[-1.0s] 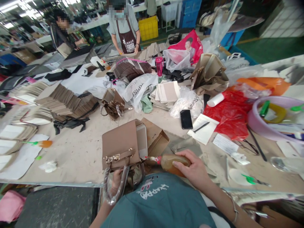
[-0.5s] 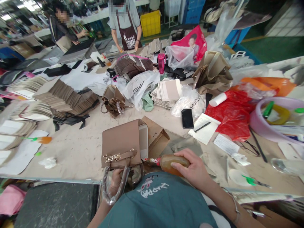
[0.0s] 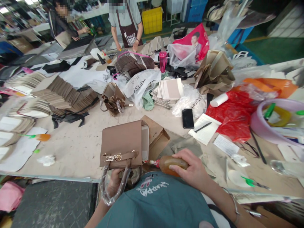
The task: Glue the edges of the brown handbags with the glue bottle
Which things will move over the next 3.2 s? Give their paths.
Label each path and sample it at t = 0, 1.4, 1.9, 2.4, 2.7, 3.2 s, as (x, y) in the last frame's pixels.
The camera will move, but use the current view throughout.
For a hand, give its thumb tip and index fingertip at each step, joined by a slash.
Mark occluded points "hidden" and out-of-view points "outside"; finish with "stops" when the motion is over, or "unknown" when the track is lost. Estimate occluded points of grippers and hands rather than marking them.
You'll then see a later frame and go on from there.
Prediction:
amber glue bottle with red nozzle: (170, 165) (166, 162) (167, 158) (166, 161) (166, 151) (168, 150)
right hand: (172, 165)/(173, 158) (168, 164)/(167, 155) (168, 158)/(169, 152) (168, 159)/(168, 154) (168, 151)/(170, 146) (170, 152)/(171, 146)

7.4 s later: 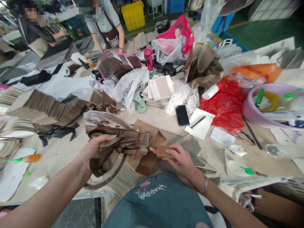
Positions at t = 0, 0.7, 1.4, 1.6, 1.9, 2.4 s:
brown handbag with wrapped handles: (116, 144) (115, 143) (116, 142) (116, 141) (117, 139) (119, 134)
amber glue bottle with red nozzle: (162, 152) (165, 153) (164, 149) (164, 151) (165, 145) (165, 141)
left hand: (116, 138)/(118, 139) (116, 136)/(119, 136) (116, 135)/(120, 134) (116, 134)/(120, 133) (117, 134)/(120, 132) (117, 129)/(120, 128)
right hand: (166, 158)/(165, 152) (168, 160)/(167, 155) (168, 154)/(169, 147) (167, 155)/(168, 150) (168, 149)/(169, 144) (167, 144)/(168, 138)

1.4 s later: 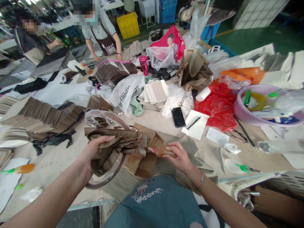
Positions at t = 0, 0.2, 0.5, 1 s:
brown handbag with wrapped handles: (114, 146) (115, 145) (115, 143) (117, 138)
amber glue bottle with red nozzle: (162, 151) (162, 153) (162, 147) (162, 143)
right hand: (165, 155)/(166, 149) (165, 157)/(165, 151) (165, 151)/(167, 145) (164, 146)/(166, 140)

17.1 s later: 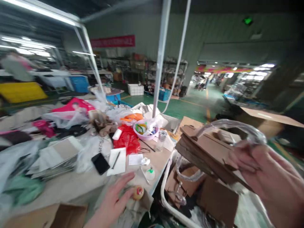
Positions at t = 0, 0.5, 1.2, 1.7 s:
brown handbag with wrapped handles: (211, 155) (38, 221) outside outside
left hand: (133, 190)/(134, 176) outside unknown

